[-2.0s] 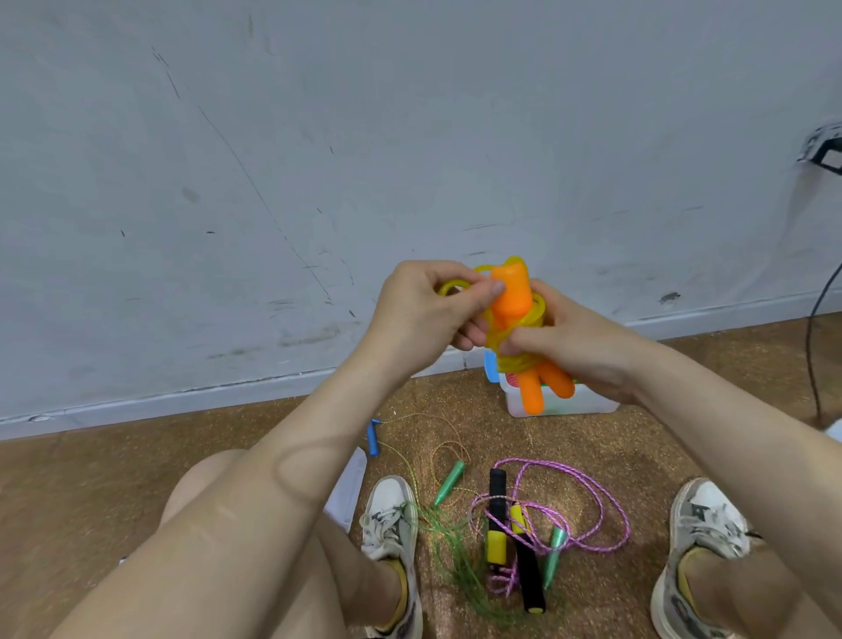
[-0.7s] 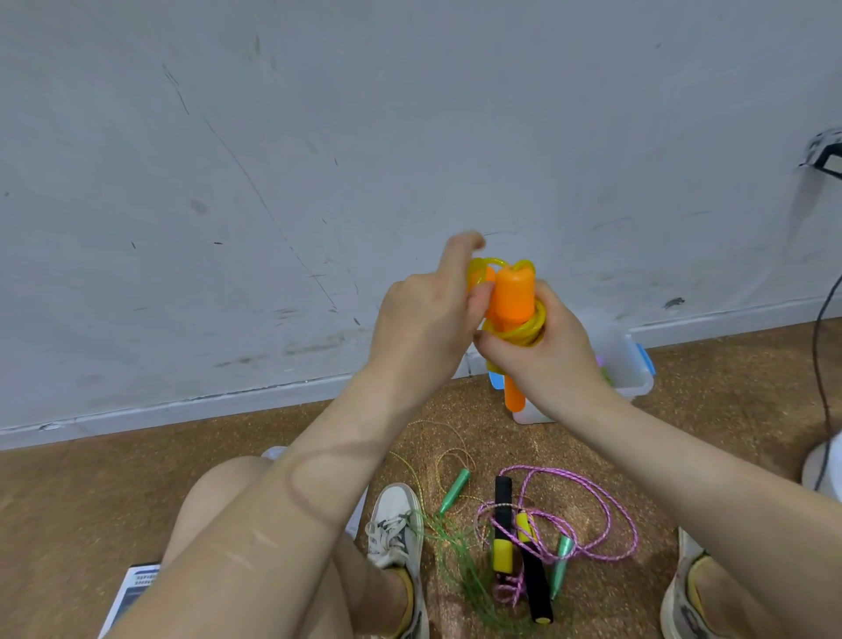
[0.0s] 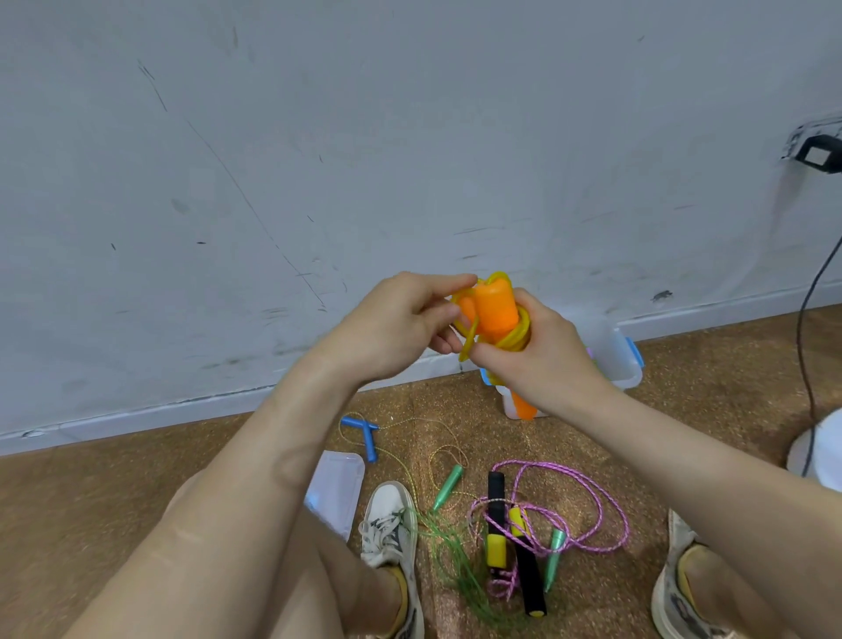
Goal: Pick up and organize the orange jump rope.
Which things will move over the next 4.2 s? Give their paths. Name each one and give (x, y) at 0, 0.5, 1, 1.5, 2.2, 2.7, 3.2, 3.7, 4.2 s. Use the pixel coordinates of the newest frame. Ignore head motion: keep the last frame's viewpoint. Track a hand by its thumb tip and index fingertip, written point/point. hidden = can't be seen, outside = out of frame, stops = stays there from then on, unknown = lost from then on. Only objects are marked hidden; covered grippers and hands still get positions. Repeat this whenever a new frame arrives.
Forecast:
orange-handled jump rope with yellow cord: (500, 332) (488, 338) (480, 345) (478, 346) (520, 356) (536, 332) (551, 438) (542, 405) (507, 356)
left hand: (453, 307)/(476, 275) (461, 329)/(465, 288) (442, 346)/(438, 330) (452, 332)/(446, 321) (458, 306)/(473, 314) (484, 305)/(492, 308) (510, 413)/(508, 406) (503, 354)/(491, 371) (494, 331)/(473, 348)
right hand: (470, 346)/(486, 326) (443, 363)/(454, 319) (444, 384)/(465, 343) (467, 379)/(461, 329) (495, 352)/(497, 356) (515, 284)/(474, 337) (507, 467)/(524, 463) (545, 456)/(523, 364) (501, 371)/(519, 318)

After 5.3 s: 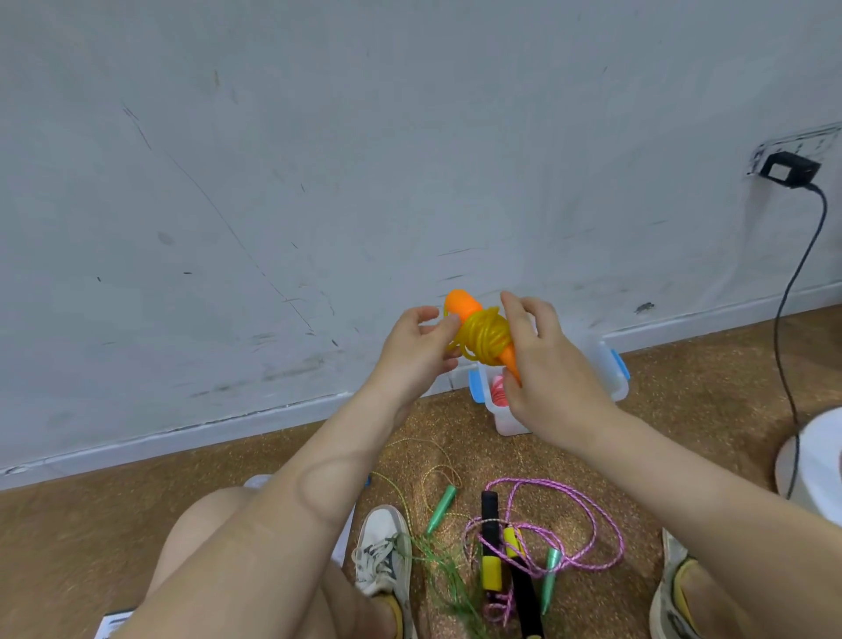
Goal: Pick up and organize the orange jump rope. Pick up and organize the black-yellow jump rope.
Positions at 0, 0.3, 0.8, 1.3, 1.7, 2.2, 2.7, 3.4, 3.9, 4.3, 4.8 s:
orange-handled jump rope with yellow cord: (483, 333) (521, 358) (560, 335) (557, 366) (568, 396) stops
black-yellow jump rope with pink cord: (524, 552) (524, 552) (524, 552) (524, 552) (524, 552) (524, 552) (520, 581) (456, 391) (416, 381) (408, 434) (434, 382)
left hand: (458, 313)/(443, 309) (508, 348)/(498, 311) (543, 350)/(542, 335) (550, 390)/(551, 382) (544, 396)/(549, 403) (527, 390)/(538, 395) (511, 505)/(502, 502) (435, 322)/(445, 307) (289, 284)/(280, 257) (442, 434)/(445, 407) (430, 350)/(435, 310)
right hand: (510, 363)/(505, 287) (530, 347)/(534, 358) (573, 344)/(585, 329) (571, 371)/(558, 357) (582, 392)/(578, 381) (577, 381)/(568, 376) (513, 474)/(485, 445) (465, 403)/(447, 350) (465, 345)/(477, 367) (406, 343)/(406, 331) (437, 297)/(434, 298)

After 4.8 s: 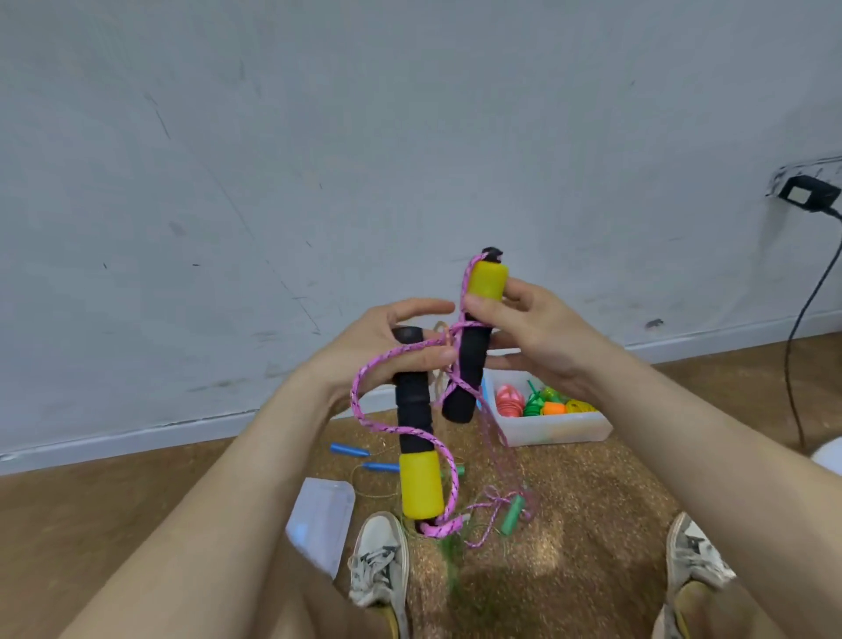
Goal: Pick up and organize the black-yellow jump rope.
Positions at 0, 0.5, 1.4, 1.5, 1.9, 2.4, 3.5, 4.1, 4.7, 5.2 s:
black-yellow jump rope with pink cord: (445, 389) (453, 367) (523, 313) (524, 313) (520, 315) (509, 345) (517, 336) (488, 359) (402, 345) (369, 346)
left hand: (453, 356)/(457, 314) (479, 363)/(477, 354) (382, 420)/(391, 423) (369, 435)/(383, 444) (411, 462)/(428, 410) (438, 361)/(430, 372) (514, 363)/(507, 354) (424, 341)/(455, 319) (288, 250)/(290, 273) (242, 269)/(243, 289)
right hand: (462, 301)/(458, 302) (471, 280)/(470, 275) (522, 260)/(532, 260) (512, 264)/(522, 264) (499, 262)/(508, 263) (490, 346)/(476, 316) (482, 270)/(501, 281) (496, 347)/(497, 349) (537, 407)/(545, 411) (530, 431)/(550, 460)

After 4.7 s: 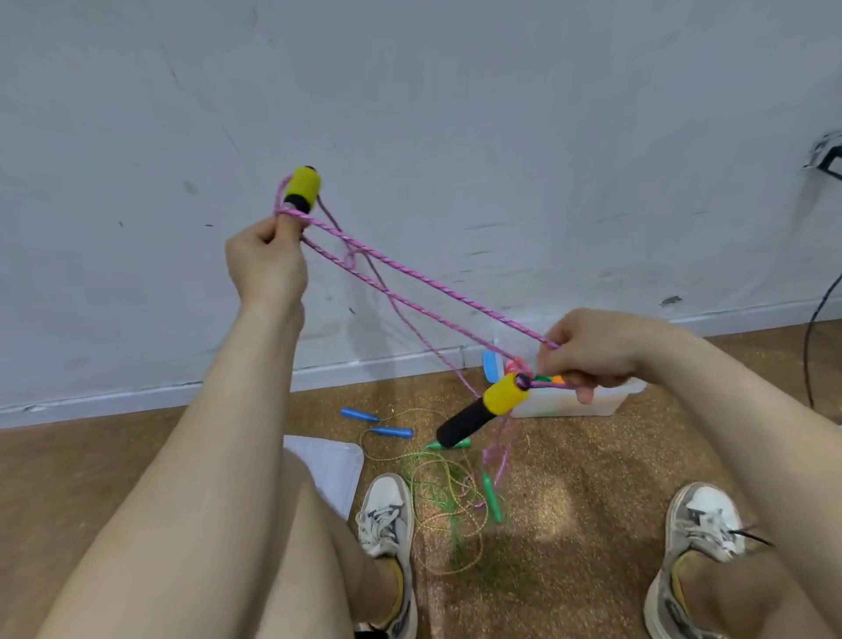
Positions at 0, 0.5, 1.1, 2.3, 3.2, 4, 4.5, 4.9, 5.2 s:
black-yellow jump rope with pink cord: (414, 310) (379, 312) (506, 340) (536, 325) (586, 326) (531, 362) (500, 325) (508, 330) (512, 320)
left hand: (303, 207)/(305, 231) (258, 226)/(259, 246) (467, 293)/(484, 315) (517, 314)/(500, 325) (451, 371)/(458, 303) (536, 285)/(518, 282) (489, 260)/(487, 261) (498, 246)/(493, 267) (490, 228)/(475, 229)
right hand: (549, 374)/(556, 378) (539, 398)/(558, 427) (564, 281)/(558, 300) (502, 311)/(494, 310) (577, 339)/(557, 329) (513, 382)/(507, 376) (528, 365)/(523, 313) (531, 396)/(504, 362) (530, 384)/(518, 356)

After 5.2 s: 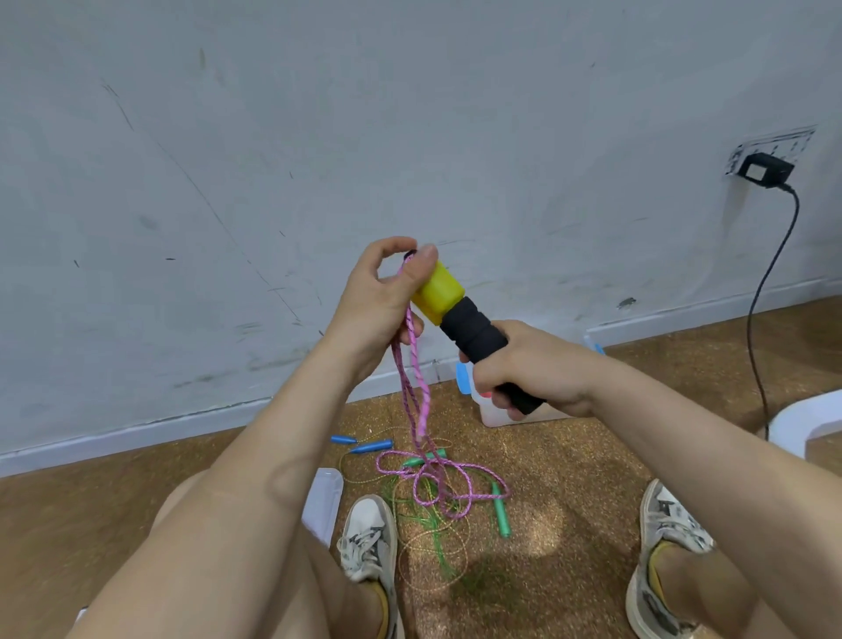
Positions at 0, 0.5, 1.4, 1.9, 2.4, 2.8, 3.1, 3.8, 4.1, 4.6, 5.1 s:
black-yellow jump rope with pink cord: (460, 332) (519, 297) (437, 425) (467, 320) (508, 306) (454, 386) (448, 392) (495, 283) (496, 344) (433, 376) (435, 387)
left hand: (432, 248)/(421, 249) (467, 318)/(466, 341) (466, 381)/(439, 368) (451, 322)/(467, 332) (482, 346)/(463, 357) (473, 362)/(461, 348) (471, 364)/(450, 348) (470, 321)/(487, 336) (495, 360)/(468, 365) (455, 329)/(453, 327) (440, 347)/(429, 332)
right hand: (480, 392)/(470, 366) (510, 336)/(521, 327) (491, 417)/(465, 380) (484, 375)/(464, 282) (547, 332)/(546, 276) (512, 380)/(481, 342) (503, 383)/(477, 340) (493, 340)/(492, 280) (546, 351)/(546, 327) (501, 383)/(477, 340) (474, 344)/(424, 295)

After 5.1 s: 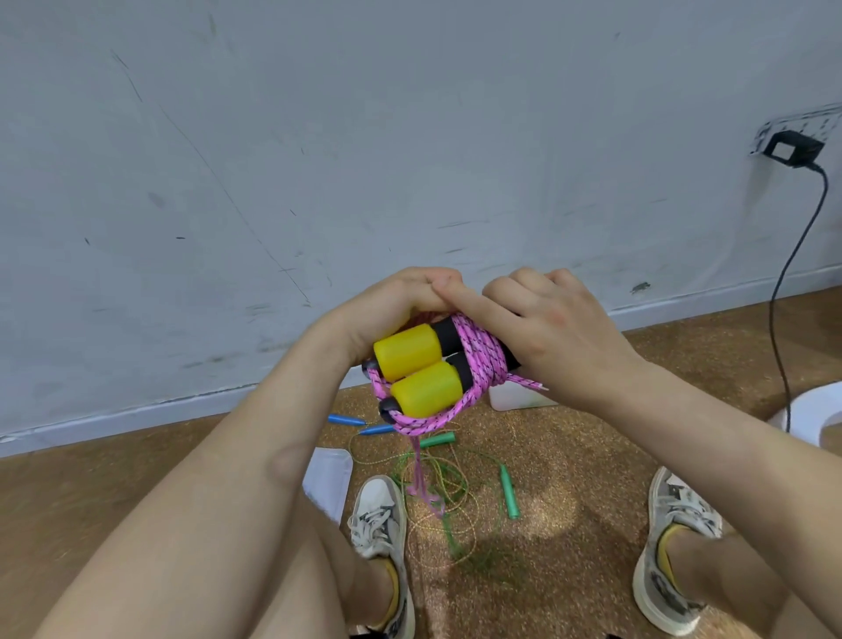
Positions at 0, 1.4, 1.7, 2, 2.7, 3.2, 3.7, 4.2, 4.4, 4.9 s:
black-yellow jump rope with pink cord: (454, 365) (445, 386) (456, 336) (529, 245) (465, 381) (461, 355) (513, 308) (486, 349) (487, 361) (505, 337)
left hand: (461, 324)/(449, 309) (492, 345)/(480, 329) (477, 300)/(473, 324) (493, 296)/(473, 338) (465, 333)/(464, 336) (454, 323)/(462, 336) (491, 337)/(463, 353) (478, 345)/(476, 333) (497, 346)/(494, 335) (494, 344)/(492, 327)
right hand: (493, 323)/(444, 270) (504, 382)/(453, 288) (466, 368)/(439, 290) (518, 291)/(526, 263) (525, 350)/(489, 336) (492, 375)/(448, 294) (536, 340)/(530, 305) (537, 368)/(494, 317) (471, 398)/(485, 331) (466, 357)/(499, 332)

